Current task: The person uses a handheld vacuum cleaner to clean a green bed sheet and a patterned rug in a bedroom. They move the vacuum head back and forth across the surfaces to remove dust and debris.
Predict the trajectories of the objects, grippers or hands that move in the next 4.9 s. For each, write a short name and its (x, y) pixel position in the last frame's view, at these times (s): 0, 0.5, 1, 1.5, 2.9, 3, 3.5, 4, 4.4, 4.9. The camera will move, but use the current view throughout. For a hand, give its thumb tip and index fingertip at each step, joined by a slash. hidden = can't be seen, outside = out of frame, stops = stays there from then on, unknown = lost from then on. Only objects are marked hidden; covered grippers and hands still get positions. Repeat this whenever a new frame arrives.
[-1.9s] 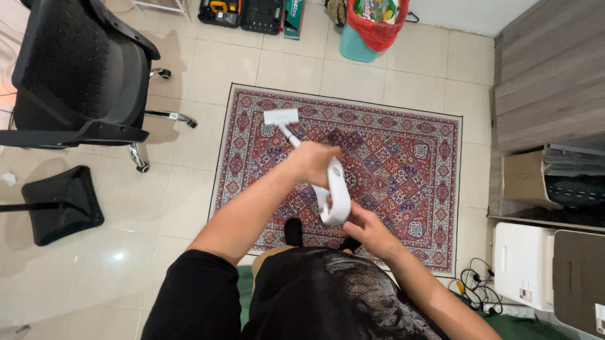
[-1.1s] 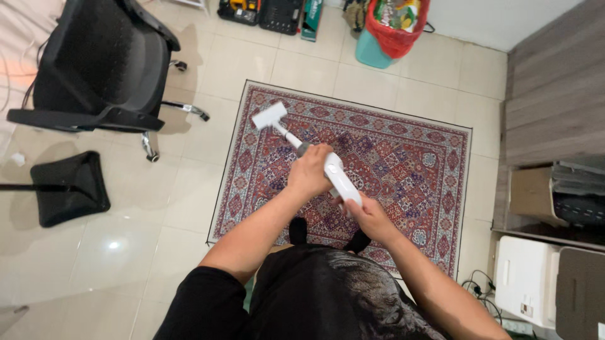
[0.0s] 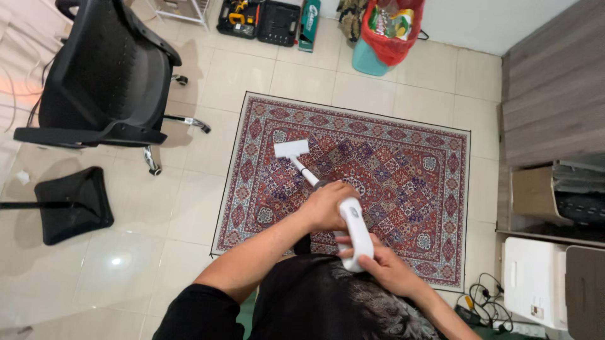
white stick vacuum cleaner: (348, 207) (351, 189) (356, 189) (323, 180) (310, 184) (304, 182) (296, 167) (312, 196) (293, 216) (286, 202)
left hand: (352, 223)/(356, 196) (354, 201)/(352, 178) (361, 207)/(352, 174) (330, 192)/(319, 164) (316, 198)/(314, 170) (308, 196)/(308, 169) (300, 180)/(300, 155) (315, 211)/(320, 185) (297, 239)/(300, 202) (300, 220)/(283, 191)
right hand: (359, 255)/(342, 248) (367, 226)/(355, 231) (387, 214)/(376, 216) (341, 206)/(338, 216) (324, 229)/(322, 217) (318, 229)/(317, 215) (308, 212)/(311, 200) (327, 245)/(322, 236) (303, 280)/(296, 273) (303, 275)/(295, 260)

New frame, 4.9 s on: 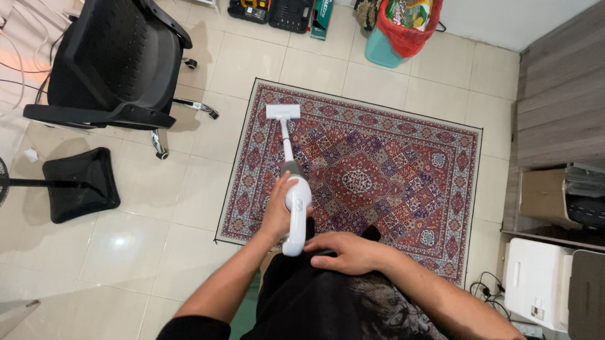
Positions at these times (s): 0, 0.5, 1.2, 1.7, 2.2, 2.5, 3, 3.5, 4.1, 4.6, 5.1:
white stick vacuum cleaner: (298, 191) (298, 172) (273, 242) (305, 190) (309, 180) (288, 209) (276, 233) (301, 205) (289, 224) (315, 201) (339, 183)
left hand: (312, 210)/(295, 180) (300, 188)/(298, 160) (278, 265)/(278, 224) (303, 213)/(307, 181) (313, 196)/(306, 168) (290, 234)/(288, 200) (283, 264)/(284, 222) (304, 237)/(305, 201) (291, 253)/(296, 215) (313, 225)/(320, 196) (334, 198)/(336, 172)
right hand: (314, 265)/(306, 250) (303, 230)/(289, 201) (289, 277)/(263, 261) (303, 252)/(293, 216) (308, 246)/(297, 210) (297, 266)/(274, 246) (292, 273)/(274, 256) (305, 253)/(299, 231) (300, 261)/(289, 244) (311, 242)/(314, 221) (331, 218)/(328, 199)

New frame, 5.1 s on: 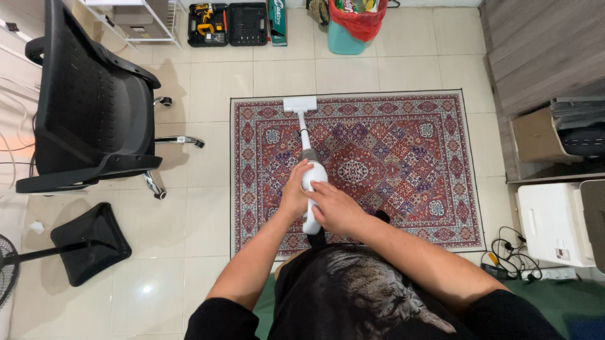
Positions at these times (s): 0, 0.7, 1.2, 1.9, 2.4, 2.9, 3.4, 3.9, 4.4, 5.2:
white stick vacuum cleaner: (315, 175) (281, 231) (265, 273) (289, 248) (314, 201) (358, 171) (388, 183) (395, 203) (386, 191) (372, 164)
left hand: (315, 191)/(311, 166) (295, 260)/(286, 222) (271, 300)/(274, 258) (294, 265)/(298, 236) (314, 221)/(323, 194) (365, 188)/(352, 160) (393, 199)/(378, 169) (393, 224)/(397, 189) (382, 212)/(387, 175) (375, 182)/(365, 151)
right hand: (314, 210)/(308, 192) (290, 256)/(281, 252) (292, 281)/(279, 276) (303, 259)/(297, 254) (316, 226)/(316, 208) (357, 214)/(367, 200) (386, 241)/(390, 222) (395, 264)/(384, 251) (382, 242)/(370, 251) (374, 216)/(372, 213)

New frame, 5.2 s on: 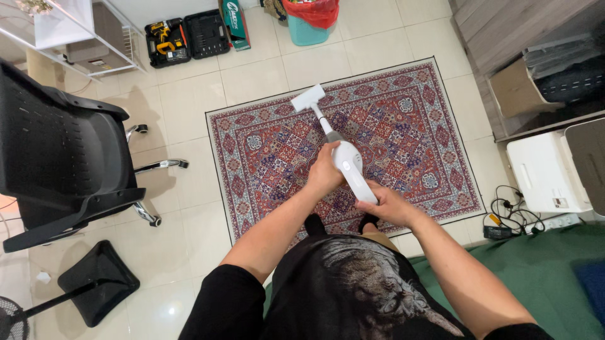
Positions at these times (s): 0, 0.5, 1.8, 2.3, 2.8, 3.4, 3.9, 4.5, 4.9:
white stick vacuum cleaner: (345, 155) (370, 174) (379, 181) (370, 159) (399, 184) (426, 224) (405, 205) (374, 167) (409, 194)
left hand: (352, 172)/(336, 143) (373, 195)/(356, 162) (380, 202)/(376, 163) (371, 179)/(362, 144) (398, 208)/(385, 172) (424, 251)/(417, 209) (396, 225)/(397, 188) (366, 187)/(361, 150) (404, 221)/(399, 177)
right hand: (359, 207)/(357, 203) (383, 230)/(379, 213) (381, 233)/(377, 236) (377, 209)/(377, 190) (408, 237)/(408, 227) (438, 275)/(434, 291) (414, 254)/(414, 262) (381, 206)/(379, 200) (421, 238)/(422, 246)

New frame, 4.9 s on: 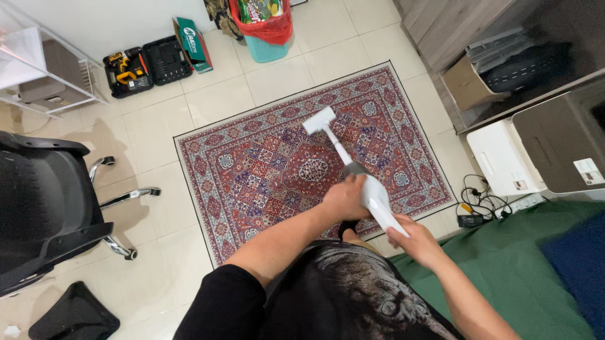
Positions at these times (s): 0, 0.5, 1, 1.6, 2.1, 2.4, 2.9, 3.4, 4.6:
white stick vacuum cleaner: (372, 190) (402, 245) (383, 214) (400, 168) (401, 155) (431, 163) (468, 173) (441, 150) (420, 118)
left hand: (370, 215)/(361, 175) (395, 272)/(394, 227) (382, 239)/(382, 195) (405, 188)/(393, 151) (403, 174)/(387, 141) (437, 185)/(419, 148) (468, 193)/(464, 158) (447, 168)/(440, 136) (425, 139)/(411, 101)
right hand: (388, 230)/(391, 238) (423, 296)/(419, 312) (392, 263)/(391, 264) (417, 211)/(415, 209) (421, 191)/(415, 183) (453, 200)/(449, 199) (504, 209)/(483, 224) (466, 186)/(460, 206) (440, 145)/(428, 145)

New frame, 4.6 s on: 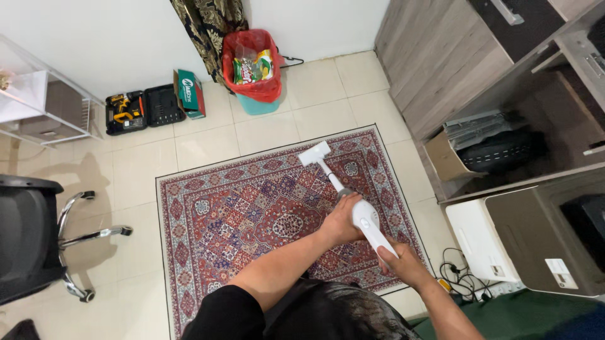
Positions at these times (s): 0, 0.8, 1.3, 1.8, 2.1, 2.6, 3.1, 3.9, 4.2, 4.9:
white stick vacuum cleaner: (364, 213) (449, 282) (423, 266) (378, 234) (383, 233) (439, 271) (433, 271) (385, 224) (424, 251) (439, 262)
left hand: (369, 236)/(358, 195) (458, 320)/(449, 272) (427, 299)/(427, 253) (375, 259)/(381, 219) (378, 259)/(384, 215) (449, 310)/(443, 257) (437, 306)/(440, 257) (379, 245)/(371, 206) (423, 279)/(408, 229) (433, 289)/(429, 238)
right hand: (379, 248)/(372, 243) (477, 314)/(463, 339) (447, 303)/(432, 328) (386, 269)/(379, 281) (393, 268)/(386, 267) (458, 305)/(443, 313) (453, 310)/(441, 337) (395, 261)/(390, 257) (441, 292)/(435, 299) (452, 306)/(444, 327)

